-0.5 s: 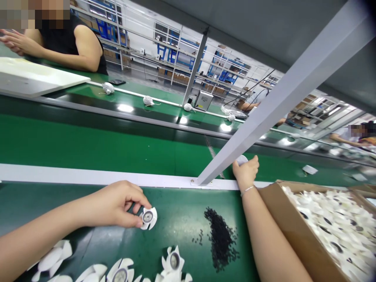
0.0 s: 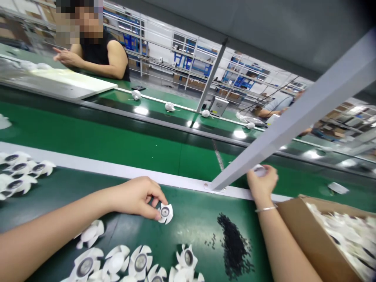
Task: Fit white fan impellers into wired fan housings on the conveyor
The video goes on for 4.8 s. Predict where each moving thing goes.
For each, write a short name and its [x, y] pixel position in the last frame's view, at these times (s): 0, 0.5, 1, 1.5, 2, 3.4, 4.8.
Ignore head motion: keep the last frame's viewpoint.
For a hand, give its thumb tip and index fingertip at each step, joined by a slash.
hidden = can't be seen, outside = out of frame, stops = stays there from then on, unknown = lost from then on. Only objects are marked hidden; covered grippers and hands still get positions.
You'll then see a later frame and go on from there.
white wired fan housing: [260, 171] [227, 182] [158, 207] [156, 215] [176, 189] [161, 167] [161, 167]
white fan impeller: [165, 212] [158, 216] [156, 217] hidden hidden hidden hidden
white fan impeller: [90, 233] [90, 233] [90, 233] [90, 233] [90, 233] [156, 199] [164, 210]
left hand: [159, 222]/[166, 208] [157, 224]/[167, 205] [160, 198]/[168, 195] [162, 216]/[166, 200] [81, 266]/[119, 221] [163, 218]/[161, 226] [165, 227]/[174, 198]

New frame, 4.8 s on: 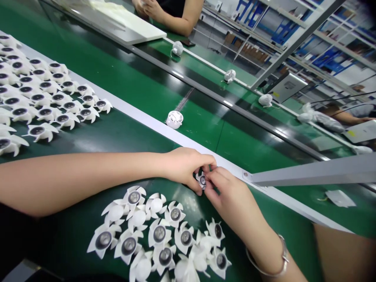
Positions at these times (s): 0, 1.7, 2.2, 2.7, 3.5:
white wired fan housing: [340, 198] [313, 185] hidden hidden [202, 180]
left hand: [199, 194]/[214, 173] [200, 192]/[209, 175] [198, 194]/[209, 175] [212, 175]/[210, 167] [206, 177]/[207, 165]
right hand: [207, 183]/[206, 185] [302, 176]/[333, 181] unknown

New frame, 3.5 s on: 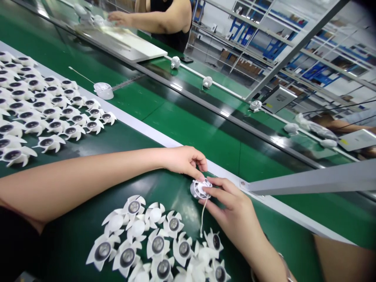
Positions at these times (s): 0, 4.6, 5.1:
white wired fan housing: [200, 189] [167, 101] [167, 101]

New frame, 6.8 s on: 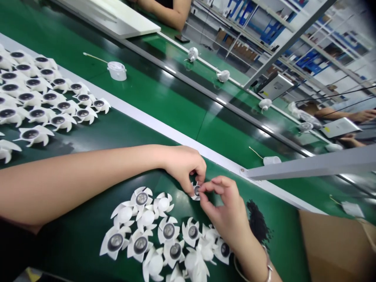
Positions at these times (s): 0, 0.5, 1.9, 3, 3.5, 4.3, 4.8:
white wired fan housing: [272, 161] [272, 161] [210, 176] [173, 115] stops
white fan impeller: [193, 232] [193, 232] [193, 232] [193, 225] [201, 190] stops
left hand: [192, 195]/[198, 189] [191, 193]/[199, 189] [214, 170]/[215, 158] [203, 231]/[208, 198] [209, 193]/[208, 178] [198, 206]/[207, 193] [197, 203]/[200, 192]
right hand: [204, 192]/[211, 183] [203, 199]/[197, 194] [211, 185]/[208, 175] [253, 199]/[254, 182] [244, 216]/[238, 195] [221, 199]/[228, 190] [207, 194]/[205, 186]

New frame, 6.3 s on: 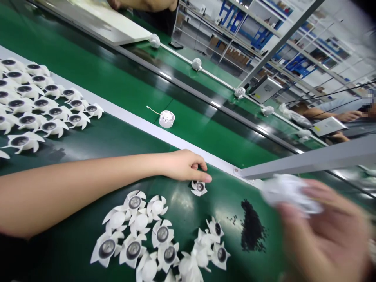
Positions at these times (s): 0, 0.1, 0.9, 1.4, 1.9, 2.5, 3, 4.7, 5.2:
white wired fan housing: [288, 194] [229, 193] [203, 190] [145, 106] stops
white wired fan housing: [362, 216] [362, 216] [362, 216] [362, 216] [362, 216] [362, 216] [362, 216] hidden [213, 189]
white fan impeller: [157, 208] [157, 208] [157, 208] [160, 207] [185, 178] [197, 175] [201, 193] [199, 187] [198, 187]
left hand: [214, 183]/[206, 174] [217, 171]/[204, 173] [206, 184]/[200, 173] [159, 216]/[184, 189] [187, 189]/[190, 187] [194, 192]/[203, 182] [193, 205]/[213, 185] [193, 202]/[208, 183] [213, 174]/[211, 171]
right hand: [259, 205]/[271, 192] [230, 205]/[236, 195] [205, 197]/[200, 190] [246, 187]/[259, 169] [238, 219]/[229, 207] [234, 214]/[227, 202] [207, 198]/[209, 193] unknown

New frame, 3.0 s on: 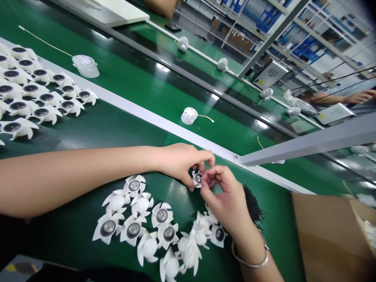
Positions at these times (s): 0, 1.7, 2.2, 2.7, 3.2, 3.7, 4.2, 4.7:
white wired fan housing: [278, 161] hidden [209, 172] [199, 170] [205, 114] stops
white fan impeller: [162, 215] [162, 215] [162, 215] [162, 215] [164, 214] [188, 178] [195, 187] [195, 186]
left hand: [191, 189]/[210, 169] [190, 187]/[206, 168] [210, 158]/[209, 156] [203, 166]/[202, 159] [165, 217]/[181, 197] [192, 182]/[191, 173] [187, 197]/[195, 186] [188, 198]/[189, 182]

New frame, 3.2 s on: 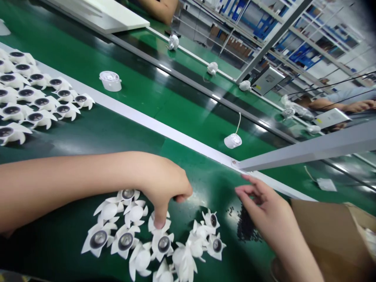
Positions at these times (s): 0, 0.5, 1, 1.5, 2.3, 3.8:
white wired fan housing: [326, 184] [326, 184] [326, 184] [326, 184] [326, 184] [198, 193]
white fan impeller: [159, 223] [185, 184] [192, 193] [192, 193] [190, 187] hidden
left hand: [159, 227]/[176, 205] [188, 189]/[187, 179] [183, 204]/[192, 193] [184, 206]/[185, 189] [183, 193]/[187, 190] [206, 179]/[206, 172]
right hand: [240, 189]/[241, 176] [236, 210]/[231, 190] [217, 198]/[219, 183] [196, 195]/[194, 182] [209, 205]/[207, 205] [199, 203]/[199, 193]

